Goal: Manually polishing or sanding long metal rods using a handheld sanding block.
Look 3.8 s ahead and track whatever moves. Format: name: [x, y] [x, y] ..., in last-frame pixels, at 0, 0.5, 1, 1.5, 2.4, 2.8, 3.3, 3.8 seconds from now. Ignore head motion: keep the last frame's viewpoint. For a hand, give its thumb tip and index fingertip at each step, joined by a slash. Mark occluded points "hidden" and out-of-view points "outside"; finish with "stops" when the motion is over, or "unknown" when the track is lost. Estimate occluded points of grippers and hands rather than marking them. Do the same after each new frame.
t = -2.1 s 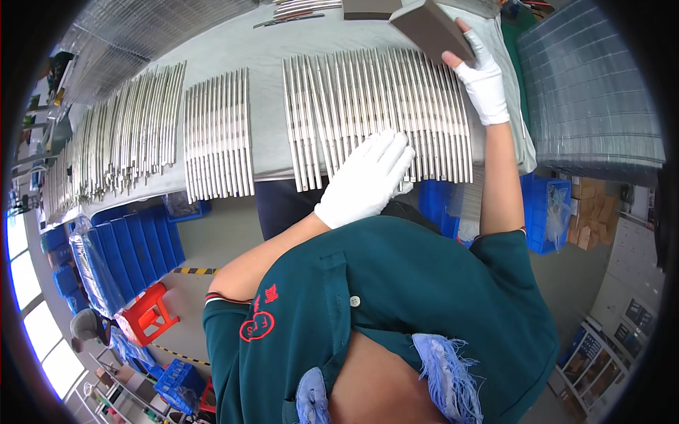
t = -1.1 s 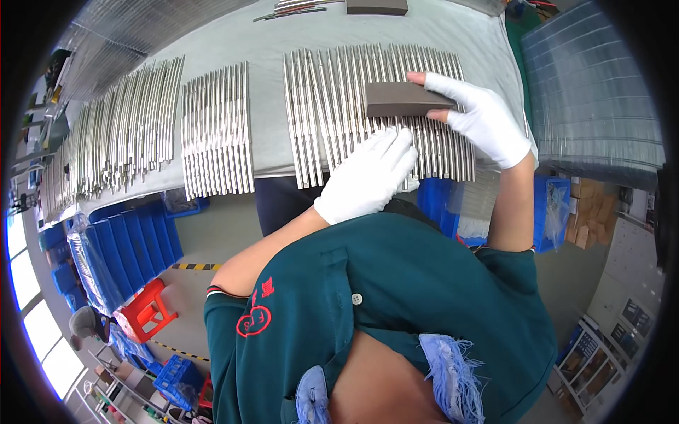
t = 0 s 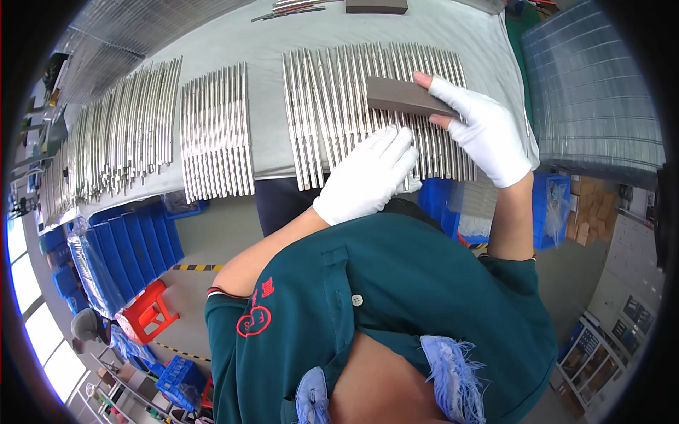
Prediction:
brown sanding block: [410, 98] [466, 85] [427, 81] [492, 31] [488, 32] [490, 25] [496, 15] [493, 16]
small bunch of metal rods: [241, 128] [241, 128] [241, 128] [241, 128] [241, 128] [241, 128] [241, 121] [257, 109]
left hand: [413, 188]/[414, 152] [412, 192]/[408, 155] [407, 190]/[411, 153] [400, 188]/[409, 150] [317, 123]/[283, 99] [335, 117]/[308, 99] [280, 186]/[237, 139] [318, 204]/[291, 139]
right hand: [450, 114]/[429, 76] [486, 106]/[492, 63] [445, 97]/[427, 58] [497, 53]/[522, 33] [484, 50]/[517, 37] [487, 42]/[515, 30] [492, 26]/[518, 22] [490, 28]/[516, 23]

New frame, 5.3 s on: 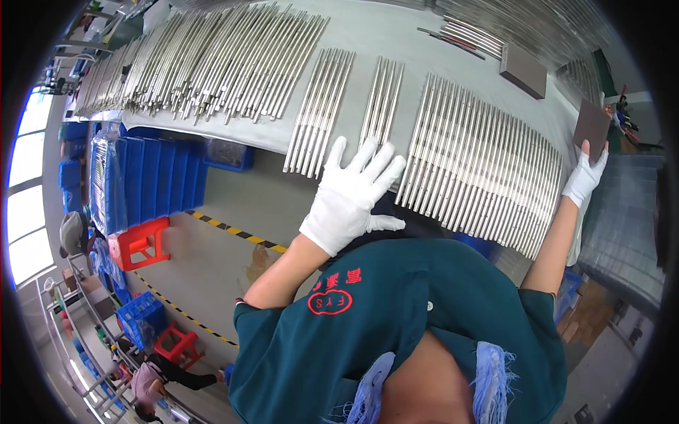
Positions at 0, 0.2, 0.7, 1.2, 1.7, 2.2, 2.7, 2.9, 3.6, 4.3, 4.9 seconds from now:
brown sanding block: [592, 128] [592, 129] [411, 19] [429, 15] [331, 17] [378, 24] [338, 22] [362, 22] [389, 17] [393, 23] [363, 27]
small bunch of metal rods: [380, 112] [387, 112] [370, 115] [391, 122] hidden hidden hidden hidden hidden hidden hidden
bunch of six metal rods: [318, 111] [318, 111] [318, 111] [318, 111] [327, 110] [355, 113] [333, 110] [346, 113] [322, 105] [305, 111] [305, 111]
left hand: [397, 225]/[395, 155] [402, 228]/[405, 159] [386, 217]/[376, 146] [391, 220]/[390, 155] [349, 198]/[334, 135] [378, 222]/[384, 165] [350, 204]/[342, 145] [366, 215]/[369, 159] [342, 202]/[325, 140] [396, 220]/[407, 156] [381, 221]/[385, 156]
right hand: [586, 139]/[603, 141] [586, 139]/[605, 142] [445, 26]/[402, 36] [458, 31]/[415, 40] [352, 16]/[323, 39] [407, 26]/[378, 44] [362, 18]/[340, 37] [387, 21]/[364, 41] [407, 10]/[371, 23] [422, 29]/[387, 43] [389, 26]/[359, 42]

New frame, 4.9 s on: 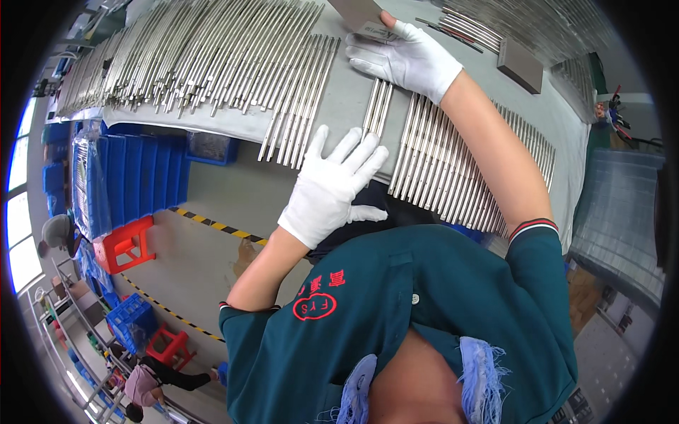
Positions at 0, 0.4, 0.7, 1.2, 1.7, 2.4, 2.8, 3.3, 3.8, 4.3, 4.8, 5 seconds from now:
brown sanding block: [360, 15] [357, 16] [376, 20] [488, 87] [477, 100] [478, 102] [479, 101] [480, 102] [480, 102] [481, 102] [476, 90] [450, 80]
bunch of three metal rods: [376, 112] [376, 113] [352, 100] [331, 106] [331, 106] [336, 94] [349, 97] [377, 101] [384, 106] [389, 109] [387, 115] [386, 114]
left hand: [376, 215]/[381, 148] [379, 211]/[380, 147] [384, 204]/[382, 140] [391, 199]/[412, 143] [380, 175]/[411, 143] [375, 191]/[366, 125] [373, 202]/[368, 132] [385, 211]/[395, 142] [394, 218]/[410, 152] [398, 219]/[417, 157] [358, 182]/[380, 136] [355, 177]/[381, 136]
right hand: [387, 14]/[354, 30] [384, 19]/[357, 29] [395, 24]/[394, 8] [495, 109]/[513, 74] [483, 125]/[498, 85] [483, 126]/[499, 88] [484, 125]/[500, 89] [485, 125]/[502, 91] [484, 125]/[503, 92] [485, 125]/[504, 90] [482, 117]/[503, 74] [460, 107]/[479, 56]

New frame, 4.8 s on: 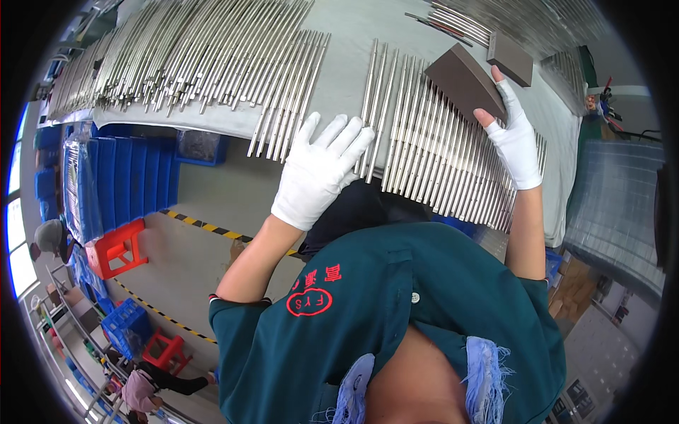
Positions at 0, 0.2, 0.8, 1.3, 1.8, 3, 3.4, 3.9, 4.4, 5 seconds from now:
brown sanding block: [466, 83] [439, 73] [417, 71] [402, 72] [381, 71] [503, 93] stops
bunch of three metal rods: [377, 109] [376, 108] [373, 114] [377, 115] [379, 114] [378, 107] [372, 101] [324, 92] [326, 86] [321, 99]
left hand: [348, 176]/[370, 130] [346, 171]/[370, 129] [355, 177]/[367, 147] [378, 183]/[377, 148] [365, 169]/[380, 149] [363, 192]/[380, 147] [371, 208]/[389, 147] [343, 193]/[341, 130] [340, 186]/[325, 119] [392, 219]/[415, 162]
right hand: [473, 109]/[492, 67] [450, 99]/[469, 49] [437, 96]/[436, 51] [421, 87]/[399, 48] [416, 88]/[395, 48] [505, 115]/[530, 92] unknown

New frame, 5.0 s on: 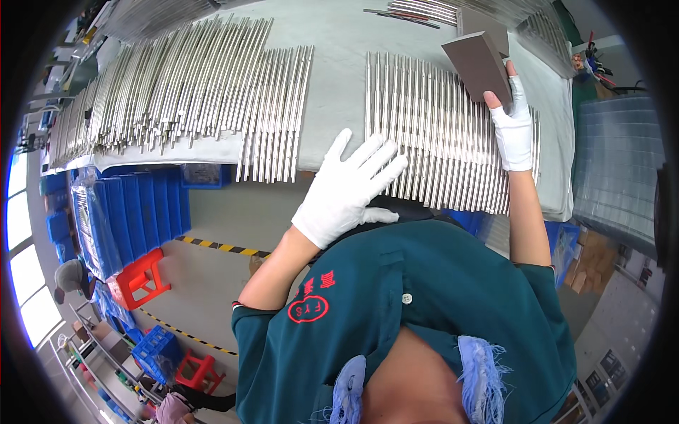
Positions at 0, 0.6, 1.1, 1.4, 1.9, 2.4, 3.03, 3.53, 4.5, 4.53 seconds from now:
brown sanding block: [478, 68] [480, 68] [478, 67] [479, 67] [417, 87] [393, 87] [433, 90] [394, 88] [468, 60] [467, 60]
few shiny metal rods: [375, 114] [357, 117] [376, 116] [377, 118] [377, 123] [379, 122] [379, 121] [376, 121] [367, 116] [364, 116]
left hand: [388, 218]/[400, 158] [364, 216]/[366, 154] [376, 203]/[388, 149] [358, 173]/[376, 134] [363, 165]/[379, 135] [366, 166]/[380, 136] [364, 164]/[379, 137] [365, 168]/[377, 138] [380, 203]/[384, 148] [377, 203]/[380, 147]
right hand: [485, 91]/[504, 62] [486, 91]/[506, 62] [485, 90]/[505, 62] [485, 91]/[505, 62] [441, 111]/[431, 66] [418, 100]/[392, 66] [462, 104]/[443, 68] [426, 101]/[400, 69] [476, 84]/[494, 53] [477, 85]/[494, 54]

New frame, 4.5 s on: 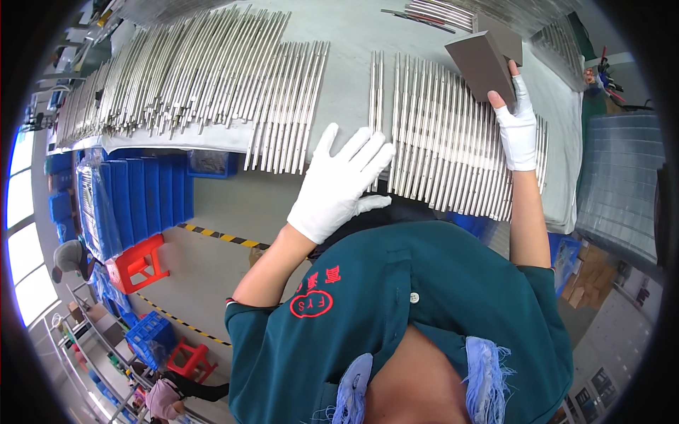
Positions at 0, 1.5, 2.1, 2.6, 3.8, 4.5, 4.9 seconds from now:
brown sanding block: [481, 67] [413, 93] [389, 86] [429, 82] [341, 24] [418, 40] [448, 84]
left hand: [382, 201]/[389, 146] [362, 180]/[375, 154] [367, 180]/[380, 155] [375, 183]/[378, 155] [382, 203]/[373, 136] [386, 197]/[402, 153] [367, 175]/[391, 141]
right hand: [488, 91]/[507, 62] [438, 116]/[428, 68] [423, 102]/[396, 66] [459, 103]/[442, 59] [362, 24]/[349, 13] [441, 63]/[446, 24] [469, 108]/[474, 65]

